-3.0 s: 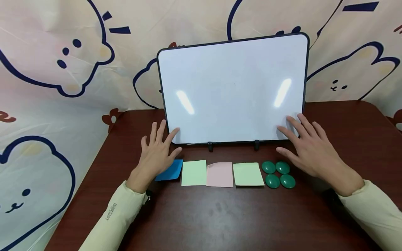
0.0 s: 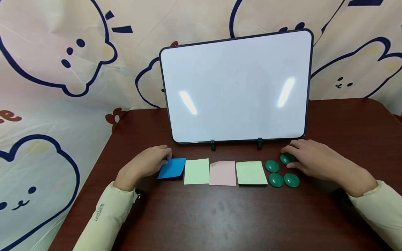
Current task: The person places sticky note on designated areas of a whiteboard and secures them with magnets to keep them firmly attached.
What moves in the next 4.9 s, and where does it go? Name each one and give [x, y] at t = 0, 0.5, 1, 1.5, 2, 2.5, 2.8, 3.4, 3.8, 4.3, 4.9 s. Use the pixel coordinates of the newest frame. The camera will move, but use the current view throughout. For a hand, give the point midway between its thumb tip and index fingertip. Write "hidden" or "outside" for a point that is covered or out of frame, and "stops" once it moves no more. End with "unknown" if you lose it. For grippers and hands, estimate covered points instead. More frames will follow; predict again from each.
blue sticky note: [173, 168] [172, 168] [173, 168] [173, 169] [173, 170] [174, 162] [173, 158] [175, 150] [176, 147] [184, 141] [191, 132]
left hand: [164, 162] [165, 164] [165, 164] [165, 164] [165, 163] [164, 155] [164, 150] [162, 144] [162, 140] [169, 133] [177, 124]

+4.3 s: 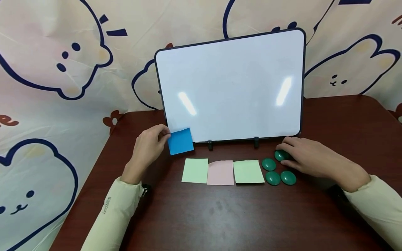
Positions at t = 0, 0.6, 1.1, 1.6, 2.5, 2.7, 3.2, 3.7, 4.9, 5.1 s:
blue sticky note: [180, 142] [188, 132] stops
round green magnet: [281, 155] [281, 155] [281, 154] [275, 142] [274, 139] [273, 139] [271, 135] [264, 134] [252, 128] [252, 128]
left hand: [166, 134] [174, 125] stops
right hand: [276, 158] [276, 158] [277, 157] [268, 144] [268, 142] [268, 142] [267, 139] [258, 136] [248, 131] [248, 131]

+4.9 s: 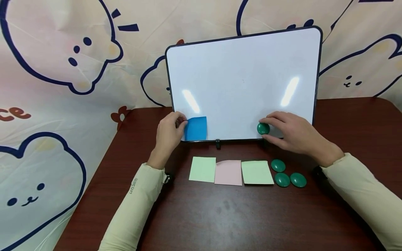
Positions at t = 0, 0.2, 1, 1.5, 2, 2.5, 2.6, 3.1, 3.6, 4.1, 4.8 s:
round green magnet: [263, 128] [263, 128] [257, 127] [250, 127] [245, 125] [239, 125] [237, 125] [230, 125] [224, 125] [220, 125] [213, 125]
right hand: [259, 131] [258, 131] [252, 130] [246, 130] [240, 127] [234, 126] [233, 126] [225, 126] [218, 126] [215, 126] [208, 126]

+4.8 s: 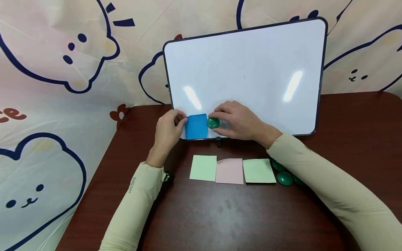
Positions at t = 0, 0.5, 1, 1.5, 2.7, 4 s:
round green magnet: [213, 123] [207, 121] [203, 121] [199, 122] [197, 117] [197, 118]
right hand: [208, 124] [201, 123] [198, 123] [193, 123] [191, 118] [190, 119]

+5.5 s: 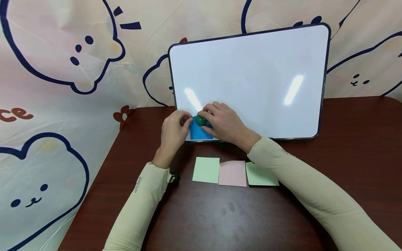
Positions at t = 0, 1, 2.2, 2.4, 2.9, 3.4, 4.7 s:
light green sticky note: [261, 175] [261, 175] [266, 195] [265, 192] [266, 189] [264, 179] [261, 176]
left hand: [188, 118] [189, 119] [202, 158] [202, 160] [201, 162] [201, 162] [198, 162]
right hand: [196, 121] [214, 122] [263, 180] [265, 178] [264, 176] [269, 167] [278, 166]

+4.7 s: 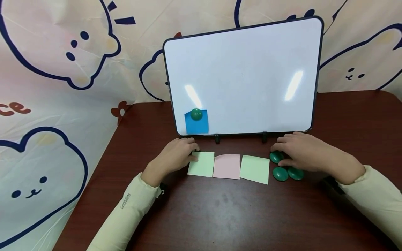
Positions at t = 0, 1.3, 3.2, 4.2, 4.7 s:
light green sticky note: [202, 164] [198, 152] [208, 128] [221, 121] [224, 120]
round green magnet: [277, 158] [271, 152] hidden [269, 152] [267, 151]
left hand: [193, 157] [189, 140] [195, 121] [208, 114] [209, 112]
right hand: [271, 160] [266, 153] unknown

